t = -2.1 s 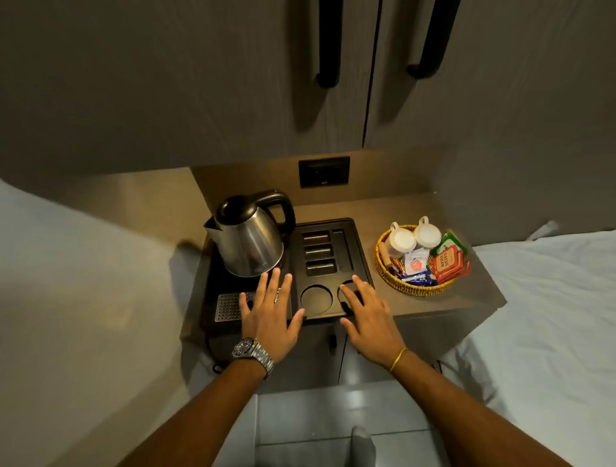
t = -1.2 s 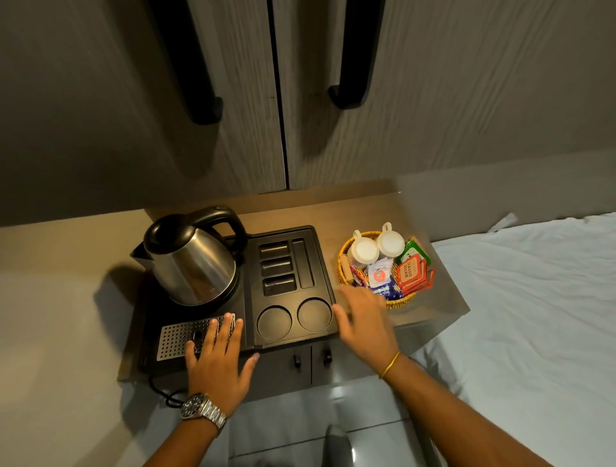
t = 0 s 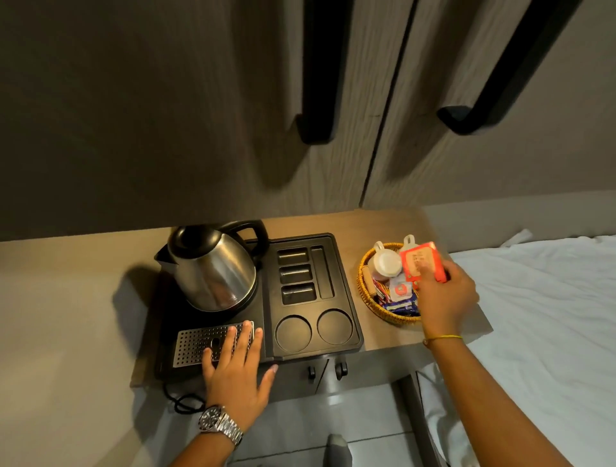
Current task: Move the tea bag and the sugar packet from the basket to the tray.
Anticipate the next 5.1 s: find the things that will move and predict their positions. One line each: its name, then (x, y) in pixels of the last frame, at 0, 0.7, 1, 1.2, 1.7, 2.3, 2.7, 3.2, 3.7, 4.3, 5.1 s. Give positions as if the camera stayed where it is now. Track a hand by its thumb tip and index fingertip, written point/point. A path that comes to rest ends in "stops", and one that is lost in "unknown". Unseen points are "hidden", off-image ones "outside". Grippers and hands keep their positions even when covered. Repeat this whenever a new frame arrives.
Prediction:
red tea bag packets: (422, 262) (286, 250) (287, 251) (284, 250) (288, 248) (291, 242) stops
green tea bag packets: (438, 272) (438, 272) (438, 272) (438, 272) (438, 272) (438, 272) (438, 275) (435, 271) (425, 239) (290, 268) (294, 264)
right hand: (419, 261)/(416, 264) (289, 254)/(288, 241) (292, 254)/(289, 242) (288, 251)/(285, 243) (291, 256)/(293, 241) (331, 234)/(335, 216) (447, 254)/(446, 257) (436, 275)/(445, 267) (429, 240)/(433, 237) (294, 270)/(292, 255) (367, 247)/(365, 241)

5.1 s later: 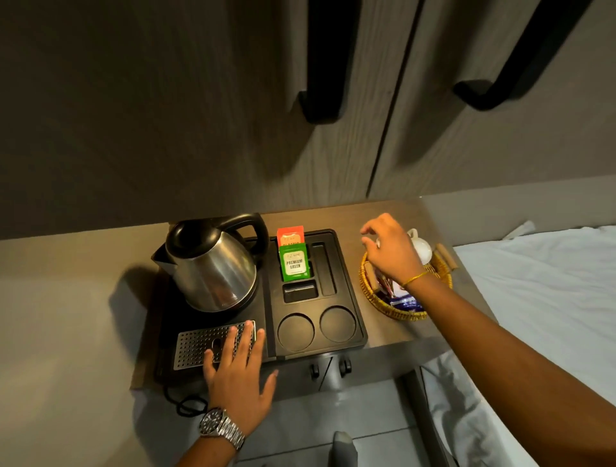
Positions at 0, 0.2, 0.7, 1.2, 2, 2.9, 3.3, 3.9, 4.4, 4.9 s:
white sugar packets: (405, 279) (405, 279) (405, 279) (406, 279) (408, 280) (292, 290) (294, 293) (300, 288) stops
right hand: (368, 242)/(366, 236) (415, 266)/(414, 259) (406, 280)/(409, 269) (403, 286)/(404, 271) (408, 280)/(408, 277) (293, 292)/(295, 282) (298, 293)/(297, 283) (402, 259)/(399, 262) (407, 307)/(399, 302) (415, 317)/(405, 306)

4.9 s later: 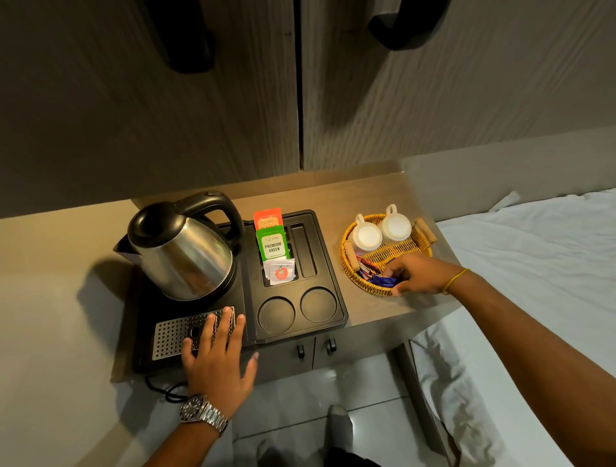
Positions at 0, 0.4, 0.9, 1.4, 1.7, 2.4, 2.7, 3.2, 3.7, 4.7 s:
blue sachets: (384, 281) (381, 277) (339, 253) (304, 257) stops
red coffee stick sachets: (368, 266) (368, 266) (368, 266) (368, 266) (368, 266) (368, 266) (368, 266) (365, 261) (367, 249) (299, 233)
right hand: (396, 293)/(386, 284) (392, 285)/(381, 275) (349, 261)/(349, 265) (308, 262)/(312, 263) (306, 260)/(314, 258) (376, 262)/(372, 262) (362, 270)/(359, 266) (358, 270)/(358, 265) (377, 258)/(375, 255) (302, 244)/(307, 245)

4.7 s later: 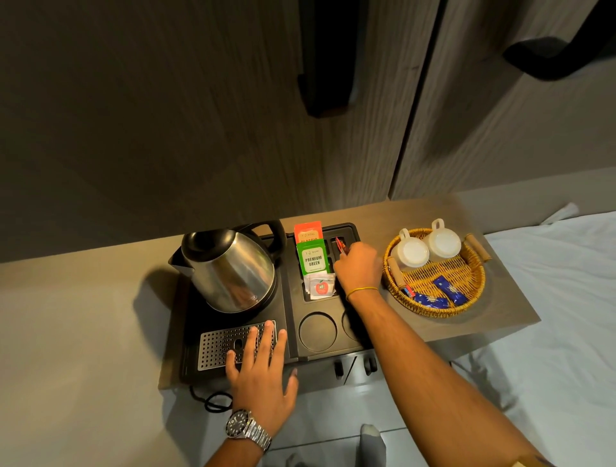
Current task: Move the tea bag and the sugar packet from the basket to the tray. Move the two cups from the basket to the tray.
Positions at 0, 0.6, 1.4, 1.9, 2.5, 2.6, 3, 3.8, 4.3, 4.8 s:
white cup: (411, 252) (411, 252) (405, 242) (315, 320) (309, 330) (312, 327) stops
white cup: (443, 244) (443, 244) (443, 244) (443, 244) (443, 244) (443, 244) (429, 246) (384, 293) (353, 324) (362, 318)
left hand: (296, 382)/(281, 336) (295, 380)/(281, 337) (291, 379)/(281, 335) (291, 383)/(279, 336) (292, 385)/(280, 336) (291, 385)/(280, 336) (289, 381)/(279, 335) (290, 383)/(280, 335) (292, 384)/(280, 335) (198, 353)/(174, 359)
right hand: (343, 259)/(348, 260) (379, 240)/(377, 235) (404, 264)/(399, 236) (316, 346)/(305, 304) (306, 354)/(297, 308) (306, 335)/(308, 293) (427, 266)/(426, 236) (362, 316)/(348, 285) (360, 343)/(338, 310) (362, 327)/(386, 312)

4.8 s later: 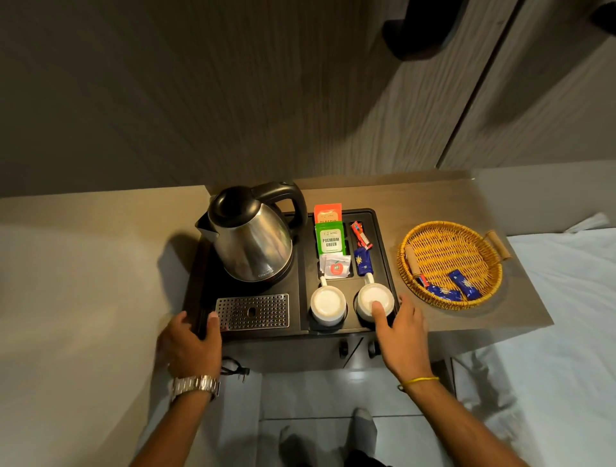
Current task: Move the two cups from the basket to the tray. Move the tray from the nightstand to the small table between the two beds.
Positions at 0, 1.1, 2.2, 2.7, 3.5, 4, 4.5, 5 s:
red tea bag packets: (328, 214) (328, 214) outside hidden hidden hidden outside outside
green tea bag packets: (330, 239) (330, 239) outside hidden hidden hidden outside outside
white sugar packets: (335, 267) (335, 267) outside hidden hidden hidden outside outside
blue sachets: (363, 261) (363, 261) outside hidden hidden hidden outside outside
red coffee stick sachets: (361, 235) (361, 235) outside hidden hidden hidden outside outside
white cup: (328, 305) (328, 305) outside hidden hidden hidden outside outside
white cup: (374, 301) (374, 301) outside hidden hidden hidden outside outside
black tray: (300, 274) (301, 307) outside hidden hidden hidden outside outside
steel electric kettle: (250, 236) (250, 236) (511, 411) hidden hidden hidden outside outside
left hand: (215, 315)/(192, 318) (207, 331)/(210, 371) outside outside unknown
right hand: (374, 309)/(399, 298) (382, 330)/(381, 331) outside unknown

